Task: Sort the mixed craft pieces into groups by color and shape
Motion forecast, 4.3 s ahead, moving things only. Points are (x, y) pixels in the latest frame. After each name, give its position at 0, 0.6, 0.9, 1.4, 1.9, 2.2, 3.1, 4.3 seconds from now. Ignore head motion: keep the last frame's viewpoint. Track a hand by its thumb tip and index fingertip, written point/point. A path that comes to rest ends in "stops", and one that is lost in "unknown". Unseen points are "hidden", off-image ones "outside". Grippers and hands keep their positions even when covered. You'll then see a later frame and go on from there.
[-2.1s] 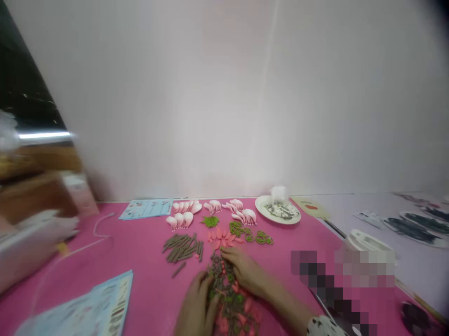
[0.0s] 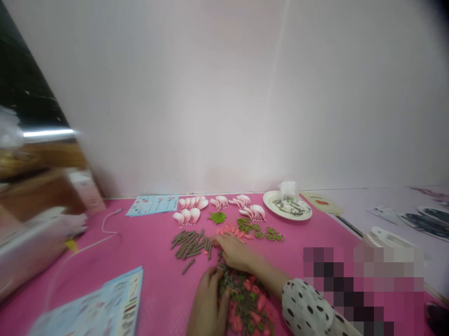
right hand: (226, 252)/(211, 244) (228, 258)/(213, 254) (239, 276)/(220, 273) (245, 257)/(232, 250) (250, 251)/(234, 244) (250, 251)/(234, 245) (209, 249)/(208, 250) (247, 278)/(243, 281)

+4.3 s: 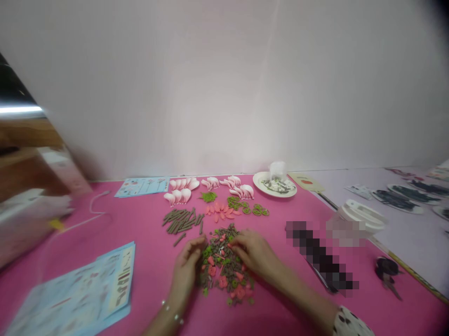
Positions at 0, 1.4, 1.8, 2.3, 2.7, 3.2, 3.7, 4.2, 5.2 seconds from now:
pile of mixed craft pieces: (224, 263) (229, 252) stops
small coral craft piece: hidden hidden hidden (242, 255) (249, 222) (245, 218) stops
left hand: (201, 246)/(204, 241) (222, 281)/(224, 285) (227, 274)/(231, 276) (228, 277)/(230, 275) (213, 260)/(215, 250) (210, 252)/(210, 246) stops
right hand: (234, 246)/(231, 249) (237, 283)/(237, 286) (241, 275)/(237, 277) (237, 277)/(240, 282) (253, 222)/(250, 224) (253, 220)/(248, 220) (251, 221)/(247, 223) (259, 273)/(252, 276) (254, 225)/(251, 229)

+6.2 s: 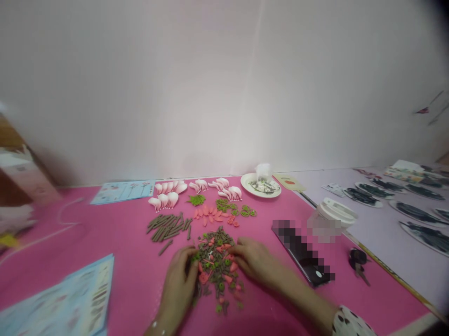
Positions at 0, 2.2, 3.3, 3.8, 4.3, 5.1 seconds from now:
left hand: (196, 259)/(199, 253) (192, 253)/(196, 251) (193, 256)/(197, 252) (199, 262)/(199, 247) (203, 270)/(207, 259) (204, 268)/(209, 259)
right hand: (235, 256)/(229, 258) (224, 244)/(224, 250) unknown

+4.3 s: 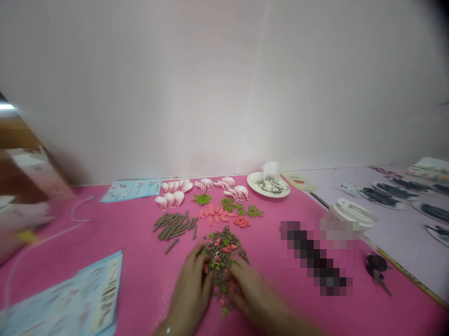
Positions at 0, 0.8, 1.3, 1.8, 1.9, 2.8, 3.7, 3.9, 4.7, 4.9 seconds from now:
left hand: (208, 270)/(213, 260) (209, 269)/(215, 260) (213, 262)/(218, 267) (204, 263)/(207, 263) (207, 269)/(211, 263) (219, 272)/(223, 268) (222, 276)/(217, 276) (222, 276)/(216, 277) (221, 278)/(221, 279) (223, 278)/(223, 280)
right hand: (237, 290)/(231, 289) (228, 268)/(222, 271) (227, 263)/(223, 268) (230, 257)/(225, 263) (230, 257)/(225, 263) (223, 275)/(219, 273) (222, 275)/(217, 272) (222, 276)/(219, 274) (224, 276)/(220, 272) (225, 279)/(220, 273)

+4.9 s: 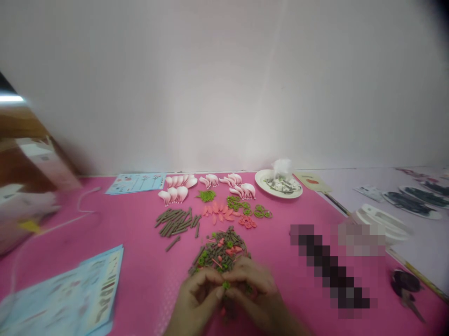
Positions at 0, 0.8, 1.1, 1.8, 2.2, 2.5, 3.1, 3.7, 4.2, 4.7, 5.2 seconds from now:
pile of mixed craft pieces: (224, 254) (224, 254) (224, 268) (227, 269) (233, 272) (234, 278) (231, 283) (222, 280) (225, 275) stops
left hand: (225, 287)/(224, 289) (206, 268)/(206, 275) (200, 261)/(202, 250) (205, 260)/(205, 245) (215, 252)/(212, 237) (225, 245)/(225, 230) (217, 256)/(226, 247) (203, 260)/(209, 249) (207, 257)/(212, 253) (203, 262)/(210, 256) (212, 268)/(218, 252)
right hand: (227, 290)/(222, 282) (248, 253)/(238, 253) (237, 259)/(230, 239) (247, 256)/(233, 236) (247, 254)/(237, 232) (245, 254)/(236, 229) (247, 258)/(229, 239) (230, 257)/(221, 249) (232, 249)/(227, 246) (231, 252)/(224, 247) (233, 256)/(225, 254)

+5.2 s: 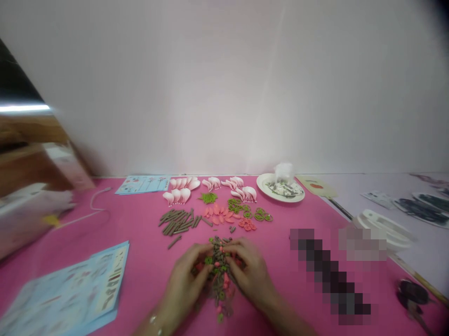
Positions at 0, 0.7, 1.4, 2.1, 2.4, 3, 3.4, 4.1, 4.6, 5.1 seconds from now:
pile of mixed craft pieces: (220, 271) (219, 257) stops
bunch of small green ring pieces: hidden (215, 278) (218, 282) (216, 276) (209, 265) (200, 255) (208, 258) (219, 271) (220, 270) (223, 272)
left hand: (209, 265)/(215, 251) (220, 282)/(222, 276) (219, 284)/(227, 277) (221, 281)/(222, 278) (214, 266)/(214, 265) (197, 248)/(201, 246) (210, 260)/(209, 252) (220, 276)/(218, 270) (221, 277)/(219, 269) (219, 276)/(219, 260)
right hand: (230, 256)/(222, 253) (219, 279)/(219, 283) (226, 284)/(223, 293) (218, 274)/(219, 286) (229, 257)/(231, 268) (241, 269)/(239, 273) (232, 259)/(235, 265) (224, 274)/(224, 273) (227, 277)/(227, 276) (221, 278)/(217, 269)

